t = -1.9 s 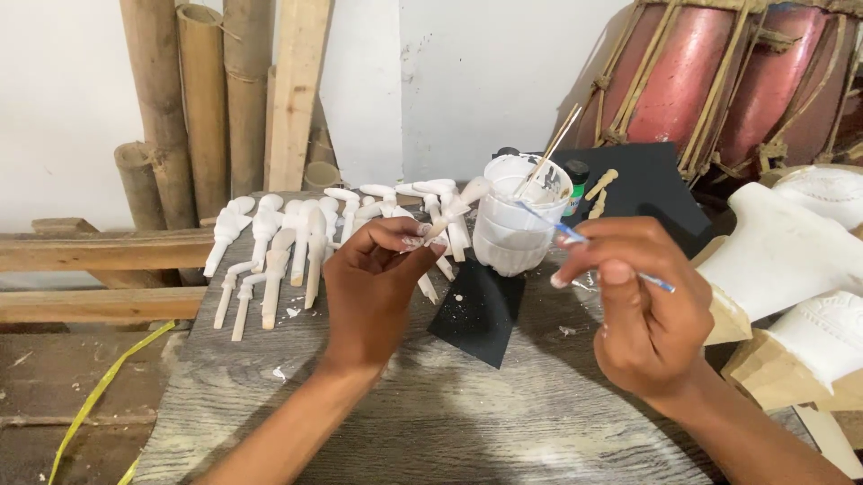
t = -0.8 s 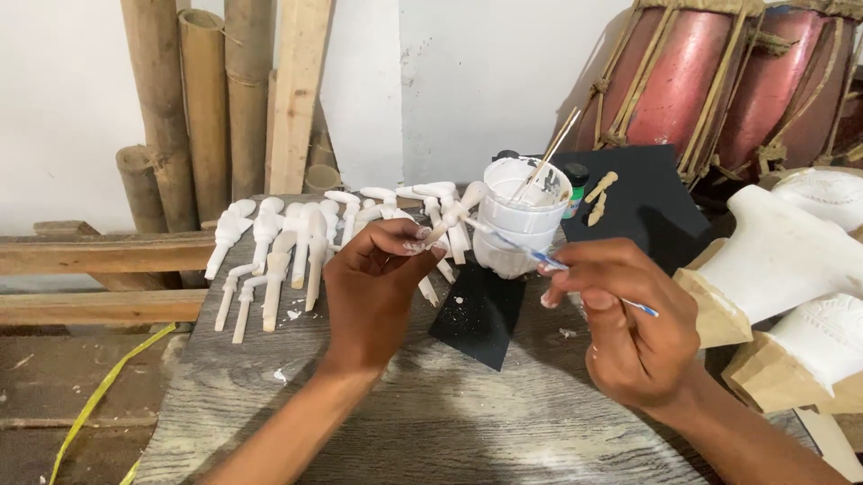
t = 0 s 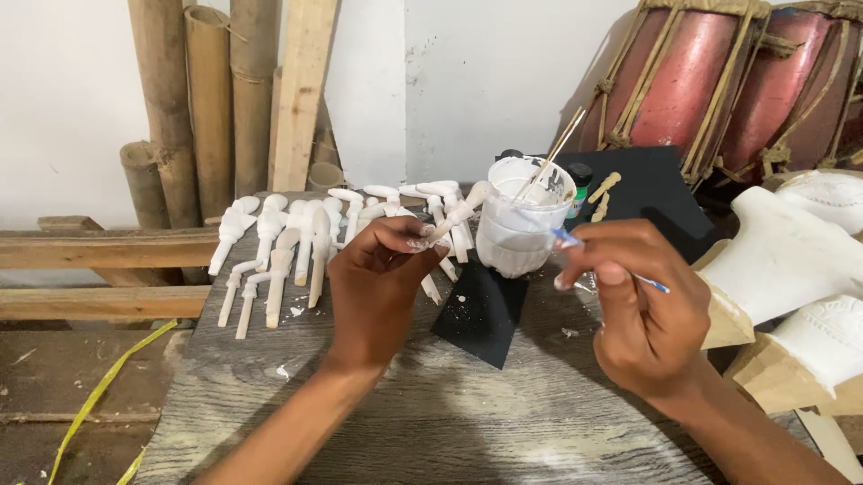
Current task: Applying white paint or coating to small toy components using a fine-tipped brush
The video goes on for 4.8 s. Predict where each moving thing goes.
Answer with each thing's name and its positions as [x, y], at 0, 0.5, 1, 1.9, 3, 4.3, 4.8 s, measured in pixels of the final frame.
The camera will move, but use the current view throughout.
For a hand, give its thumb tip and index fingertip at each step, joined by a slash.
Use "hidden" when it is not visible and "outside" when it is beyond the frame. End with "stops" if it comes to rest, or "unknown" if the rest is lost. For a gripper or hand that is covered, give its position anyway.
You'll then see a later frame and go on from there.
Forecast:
blue fine-tipped paintbrush: [573, 241] [585, 237] [569, 248] [572, 248] [550, 256] [564, 163] [544, 178]
left hand: [440, 251]/[413, 260] [437, 251]/[414, 259] [437, 250]/[414, 258] [438, 249]/[411, 258] [435, 242]/[412, 253] [431, 240]/[414, 236] [435, 241]/[419, 241]
right hand: [615, 264]/[577, 263] [626, 263]/[590, 256] [617, 270]/[576, 267] [616, 267]/[576, 262] [585, 281]/[554, 271] [555, 169]/[561, 158] [540, 179]/[534, 178]

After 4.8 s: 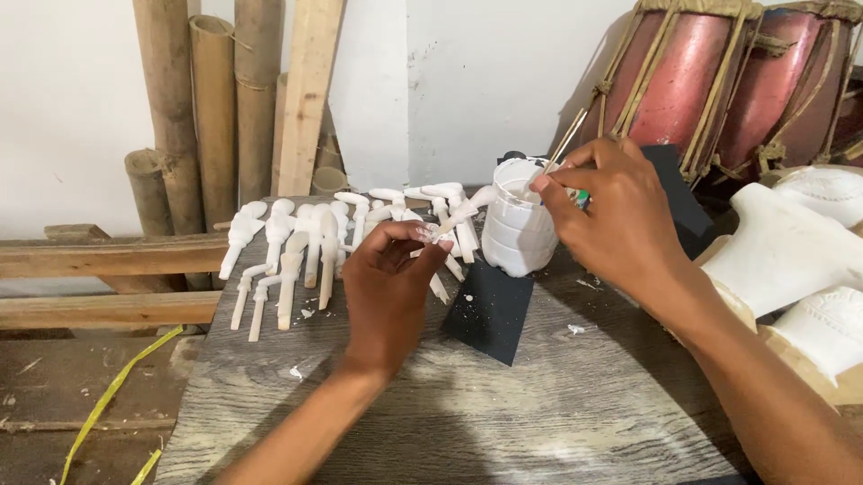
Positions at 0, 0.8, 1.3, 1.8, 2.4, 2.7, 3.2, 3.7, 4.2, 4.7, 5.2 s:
blue fine-tipped paintbrush: [550, 179] [593, 184] [631, 175] [649, 204] [568, 248] [564, 262] [544, 270] [544, 268] [519, 273] [547, 270] [517, 275]
small carved wooden toy limb: [462, 213] [459, 207] [456, 206] [468, 201] [479, 206] [479, 206] [477, 207] [477, 199] [470, 195] [471, 195] [476, 198]
left hand: [445, 242]/[430, 243] [441, 240]/[428, 236] [439, 235]/[429, 227] [447, 244]/[440, 227] [455, 251]/[445, 242] [452, 248]/[442, 238] [447, 243]/[442, 234] [441, 237]/[444, 237] stops
right hand: [546, 181]/[540, 179] [592, 186]/[589, 164] [639, 170]/[650, 167] [649, 195]/[674, 202] [582, 261]/[587, 256] [578, 277]/[581, 278] [560, 292]/[559, 288] [559, 289]/[553, 285] [549, 308]/[539, 299] [567, 299]/[559, 290] [548, 306]/[533, 301]

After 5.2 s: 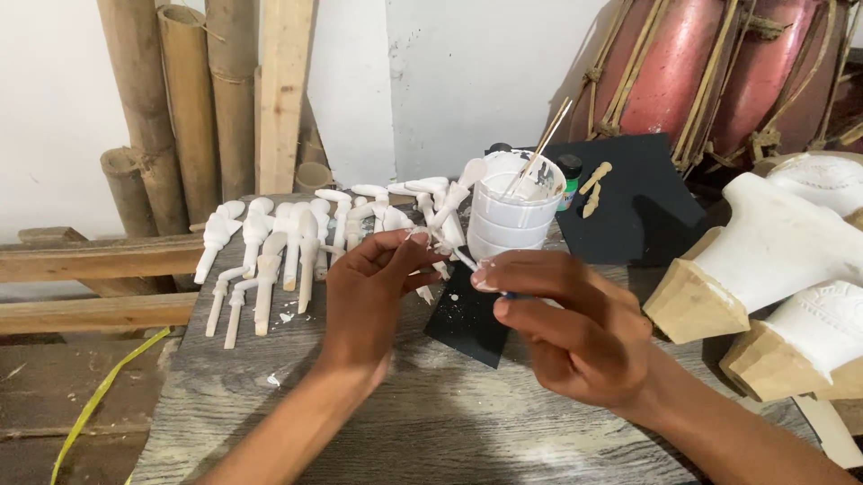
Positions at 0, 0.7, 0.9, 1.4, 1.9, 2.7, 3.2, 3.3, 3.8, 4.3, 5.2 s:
blue fine-tipped paintbrush: [492, 280] [485, 286] [491, 282] [507, 279] [502, 287] [523, 267] [508, 280] [522, 263] [519, 280] [510, 281] [508, 283]
left hand: [421, 238]/[426, 240] [416, 236]/[420, 233] [418, 239]/[424, 240] [416, 241]/[425, 244] [419, 243]/[420, 250] [430, 246]/[426, 243] [432, 249]/[426, 241] [431, 248]/[427, 239] [432, 246]/[420, 241] [433, 246]/[417, 244] [433, 255]/[419, 241]
right hand: [525, 314]/[508, 308] [524, 320]/[499, 313] [529, 306]/[509, 313] [540, 319]/[525, 306] [532, 317]/[519, 314] [556, 307]/[540, 298] [533, 314]/[526, 305] [551, 300]/[541, 296] [542, 313]/[531, 299] [536, 312]/[527, 304] [536, 312]/[526, 308]

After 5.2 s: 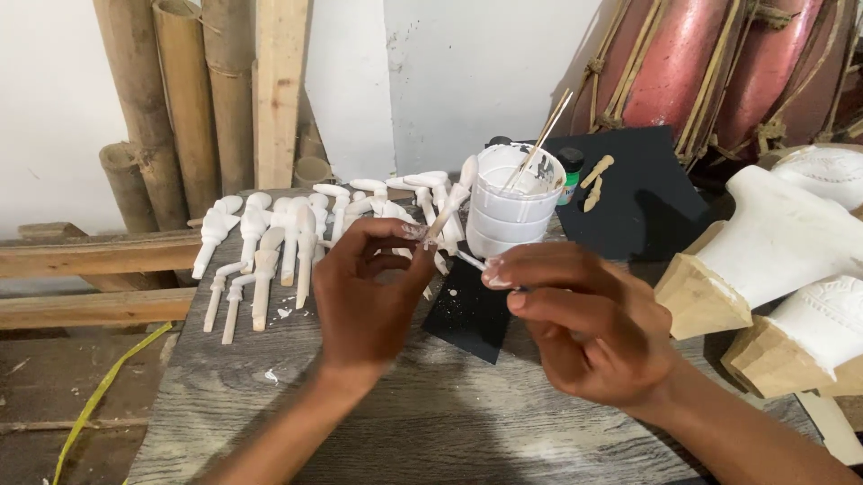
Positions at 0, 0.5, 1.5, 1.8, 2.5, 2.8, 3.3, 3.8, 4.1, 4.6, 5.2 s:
blue fine-tipped paintbrush: [504, 279] [519, 274] [544, 258] [545, 262] [539, 263] [553, 234] [541, 257] [540, 247] [544, 253] [547, 244] [548, 238]
left hand: [430, 250]/[416, 236] [424, 251]/[410, 238] [414, 246]/[418, 245] stops
right hand: [533, 308]/[523, 304] [540, 300]/[531, 291] [556, 263]/[556, 266] [559, 270]/[558, 269] [556, 270]/[557, 268] [579, 247]/[571, 247] [558, 267]/[554, 269] [567, 258]/[566, 257] [561, 260]/[561, 262] [566, 255]/[562, 253] [572, 249]/[571, 251]

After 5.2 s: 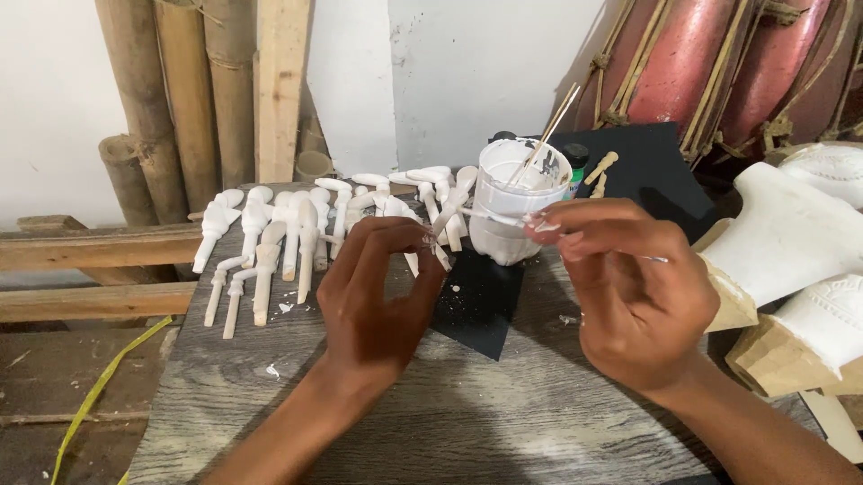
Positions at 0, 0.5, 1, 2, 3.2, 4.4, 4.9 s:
blue fine-tipped paintbrush: [556, 233] [567, 218] [567, 219] [557, 229] [536, 254] [529, 248] [538, 239]
small carved wooden toy limb: [454, 201] [455, 201] [455, 203] [456, 192] [455, 181] stops
left hand: [419, 240]/[426, 238] [418, 239]/[428, 240] [425, 242]/[431, 241] [426, 229]/[425, 223] [418, 226]/[414, 224] [420, 230]/[420, 223] [420, 228]/[421, 224]
right hand: [580, 244]/[579, 246] [586, 228]/[589, 229] [586, 232]/[584, 234] [568, 241]/[555, 242] [553, 278]/[536, 279] [552, 284]/[534, 286] [553, 272]/[534, 277]

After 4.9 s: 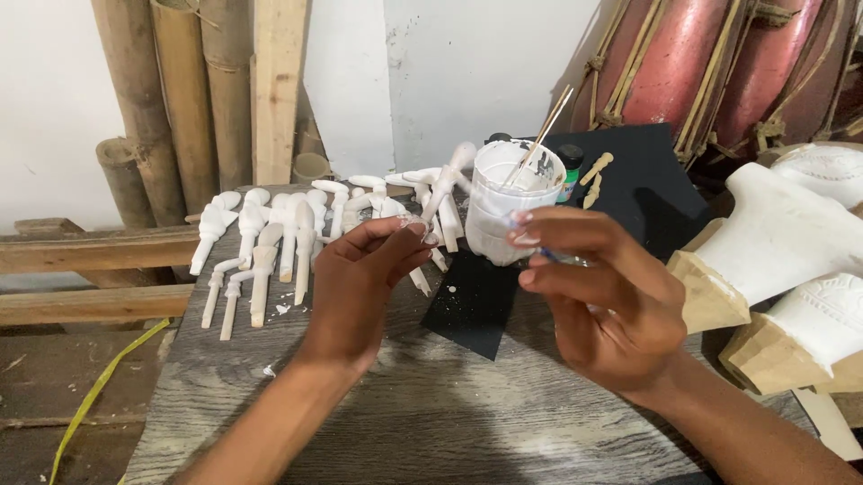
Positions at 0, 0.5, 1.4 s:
blue fine-tipped paintbrush: [531, 240] [529, 234] [508, 263]
right hand: [546, 272]/[528, 277] [546, 271]/[531, 278] [529, 295]/[510, 303]

